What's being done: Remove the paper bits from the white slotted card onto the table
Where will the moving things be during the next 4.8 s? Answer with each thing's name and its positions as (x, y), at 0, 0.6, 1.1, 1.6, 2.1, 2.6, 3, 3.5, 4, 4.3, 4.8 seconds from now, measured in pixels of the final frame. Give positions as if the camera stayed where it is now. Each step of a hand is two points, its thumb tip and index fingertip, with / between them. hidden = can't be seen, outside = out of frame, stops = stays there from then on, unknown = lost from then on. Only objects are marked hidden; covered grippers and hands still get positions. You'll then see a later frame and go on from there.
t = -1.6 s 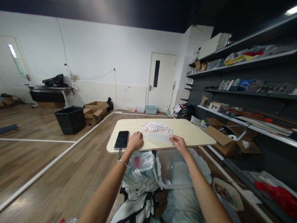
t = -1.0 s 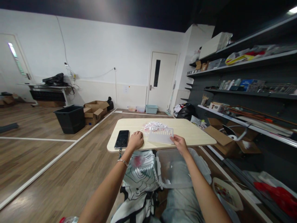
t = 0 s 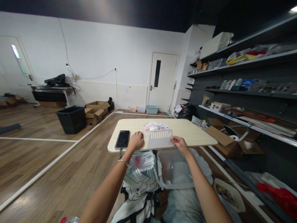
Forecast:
white slotted card: (161, 139) (165, 132) (162, 134) stops
right hand: (169, 139)/(167, 139) (173, 135)/(172, 133) (170, 137)/(168, 135) (170, 138)/(168, 135) (170, 137)/(169, 135) (168, 137)/(166, 136) stops

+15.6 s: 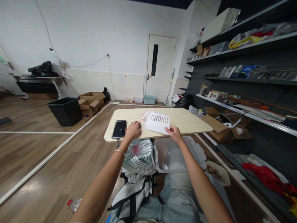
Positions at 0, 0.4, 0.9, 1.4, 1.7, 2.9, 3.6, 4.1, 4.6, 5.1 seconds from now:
right hand: (164, 128)/(163, 128) (164, 128)/(163, 128) (164, 128)/(163, 128) (164, 128)/(163, 129) (164, 128)/(163, 129) (166, 126)/(165, 126) (166, 128)/(164, 128) (165, 128)/(164, 128) (164, 130)/(163, 132) (161, 132)/(164, 138)

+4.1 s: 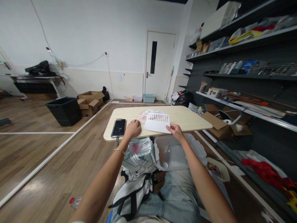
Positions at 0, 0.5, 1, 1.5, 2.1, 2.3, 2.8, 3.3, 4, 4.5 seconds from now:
right hand: (165, 126)/(163, 126) (163, 127)/(163, 130) (161, 130)/(164, 135) (164, 129)/(166, 133) (167, 128)/(169, 134) stops

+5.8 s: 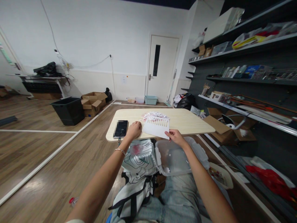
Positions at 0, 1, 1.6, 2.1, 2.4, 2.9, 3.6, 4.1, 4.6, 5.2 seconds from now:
white slotted card: (156, 126) (155, 128) (158, 128) (162, 127) (162, 127) (162, 128) (158, 127) (162, 127) stops
right hand: (164, 132)/(166, 136) (163, 133)/(165, 138) (165, 133)/(168, 138) (169, 132)/(171, 136) (169, 131)/(171, 136) (169, 134)/(170, 137) (165, 133)/(166, 138) (170, 132)/(172, 138) stops

